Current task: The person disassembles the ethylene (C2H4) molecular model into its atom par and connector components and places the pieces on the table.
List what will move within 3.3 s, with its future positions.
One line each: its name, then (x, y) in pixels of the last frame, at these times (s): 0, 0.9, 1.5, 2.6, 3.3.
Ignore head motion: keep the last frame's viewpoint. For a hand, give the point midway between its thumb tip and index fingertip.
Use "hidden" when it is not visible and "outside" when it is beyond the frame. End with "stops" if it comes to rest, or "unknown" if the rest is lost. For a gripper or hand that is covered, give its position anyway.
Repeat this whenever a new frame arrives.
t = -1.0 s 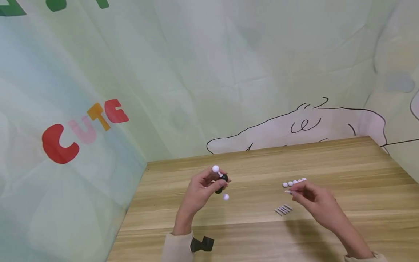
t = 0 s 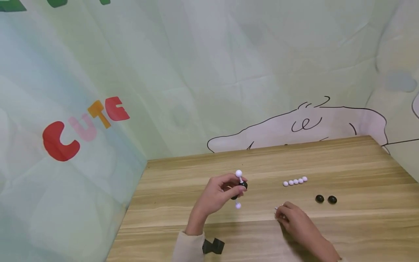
white atom ball: (238, 173) (263, 194) (265, 198) (278, 183) (278, 184)
white atom ball: (238, 206) (247, 221) (243, 222) (244, 225) (246, 223)
black atom ball: (243, 186) (262, 207) stops
black atom ball: (234, 196) (247, 202) hidden hidden hidden
short connector rod: (241, 180) hidden hidden (260, 204) (261, 203)
left hand: (237, 184) (255, 206) (256, 207) (252, 210) (253, 210)
right hand: (268, 217) (251, 194) (253, 197) (268, 181) (268, 182)

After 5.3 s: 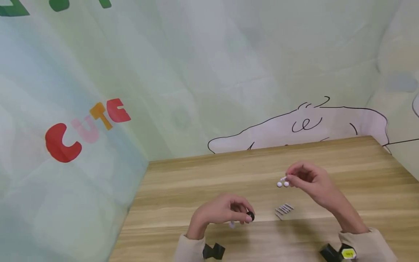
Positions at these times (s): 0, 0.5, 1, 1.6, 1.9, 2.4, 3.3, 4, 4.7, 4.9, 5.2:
white atom ball: hidden hidden hidden hidden hidden hidden hidden (225, 212) (233, 205) (240, 203) (251, 201)
white atom ball: (232, 225) (247, 218) (249, 219) (258, 223) (257, 219) (255, 233) (242, 240) (244, 225) (247, 217) hidden hidden
black atom ball: (250, 216) (250, 198) (252, 200) (262, 205) (262, 206) (264, 211) (296, 187) (345, 198) stops
black atom ball: hidden (241, 209) (243, 211) (253, 216) (253, 219) (253, 222) (240, 228) (237, 215) (246, 210) (253, 207) (261, 207)
short connector rod: (283, 179) (277, 211) hidden hidden hidden hidden (278, 218) stops
short connector rod: hidden hidden hidden hidden hidden hidden (246, 223) (242, 214) (253, 208) (260, 207) (268, 209)
short connector rod: hidden hidden hidden hidden hidden hidden hidden hidden (240, 208) (247, 206) (256, 204)
short connector rod: hidden (245, 214) (247, 215) (250, 220) (251, 223) (254, 227) (241, 234) hidden hidden hidden hidden
left hand: (244, 216) (243, 198) (245, 199) (252, 206) (251, 210) (251, 218) (239, 222) (234, 216) (242, 210) (247, 208) (254, 207)
right hand: (276, 178) (268, 216) (271, 217) (250, 204) (251, 206) (252, 210) (281, 188) (333, 196) (330, 192) (306, 186) (263, 205)

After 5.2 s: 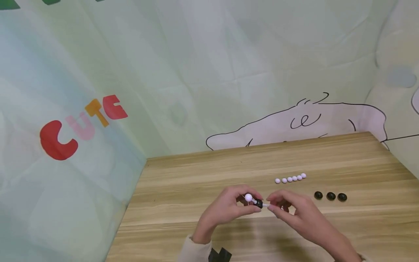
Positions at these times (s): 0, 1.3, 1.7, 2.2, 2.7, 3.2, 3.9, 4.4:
white atom ball: (248, 197) (238, 188) (218, 175) (234, 182) (247, 186) (259, 202) (260, 211) hidden
white atom ball: hidden (238, 212) (217, 199) (224, 199) (231, 198) (235, 202) (235, 204) (224, 203)
black atom ball: (259, 204) (246, 199) (226, 187) (238, 195) (244, 196) (246, 203) (246, 209) hidden
short connector rod: (266, 205) (267, 204) (285, 201) (274, 214) hidden hidden hidden hidden
short connector rod: (253, 201) (242, 194) (222, 182) (236, 188) (245, 192) (254, 204) (254, 211) (244, 210)
short connector rod: hidden hidden hidden hidden hidden (240, 204) (240, 207) (229, 206)
left hand: (252, 203) (237, 199) (219, 186) (232, 193) (240, 196) (247, 205) (244, 212) (232, 210)
right hand: (260, 202) (267, 206) (276, 200) (266, 216) (261, 200) (248, 203) (248, 211) unknown

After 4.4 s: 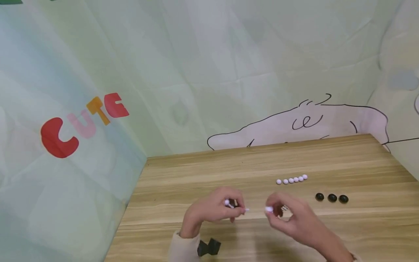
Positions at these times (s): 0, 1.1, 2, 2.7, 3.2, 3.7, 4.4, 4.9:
white atom ball: (227, 202) (233, 207) (235, 192) (242, 198) (240, 200) (231, 195) (218, 187) (228, 187)
black atom ball: hidden (244, 208) (246, 194) (250, 197) (248, 203) (241, 198) (226, 186) (234, 189)
short connector rod: (246, 210) (252, 207) (254, 194) (256, 197) (255, 203) (261, 201) (280, 210) (276, 218)
short connector rod: (231, 206) (238, 208) (241, 194) (247, 198) (245, 202) (237, 197) (223, 187) (229, 186)
left hand: (234, 209) (240, 210) (241, 193) (244, 196) (242, 202) (232, 197) (220, 185) (228, 189)

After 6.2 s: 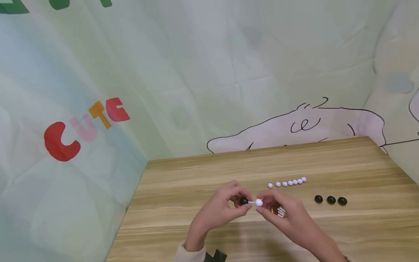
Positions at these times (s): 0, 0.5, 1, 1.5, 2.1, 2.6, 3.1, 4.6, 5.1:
white atom ball: (259, 202) (261, 207) (298, 194) (304, 187) (309, 177) (309, 177) hidden (308, 176) (308, 176)
black atom ball: (244, 201) (244, 204) (212, 188) (220, 190) (223, 193) (227, 195) (232, 195) (245, 200) (245, 203)
short connector rod: (251, 202) (253, 206) (220, 187) (229, 190) (232, 194) (235, 195) (241, 196) (252, 201) (252, 205)
left hand: (242, 203) (242, 206) (213, 189) (219, 191) (222, 193) (226, 195) (230, 195) (240, 201) (240, 204)
right hand: (249, 203) (249, 206) (284, 196) (289, 184) (300, 176) (299, 176) (291, 168) (248, 204) (249, 208)

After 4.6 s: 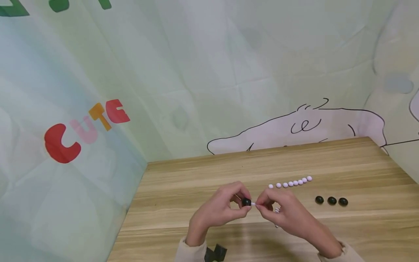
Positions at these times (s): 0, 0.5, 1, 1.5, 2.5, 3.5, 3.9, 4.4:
black atom ball: (246, 202) (246, 206) (209, 189) (233, 198) (270, 203) (318, 208) stops
short connector rod: (253, 204) (253, 208) (286, 206) (273, 226) (275, 226) hidden hidden hidden
left hand: (241, 203) (241, 206) (206, 189) (229, 199) (265, 203) (308, 207) stops
right hand: (249, 206) (251, 210) (277, 206) (266, 228) (287, 200) (310, 185) (319, 183) (336, 180)

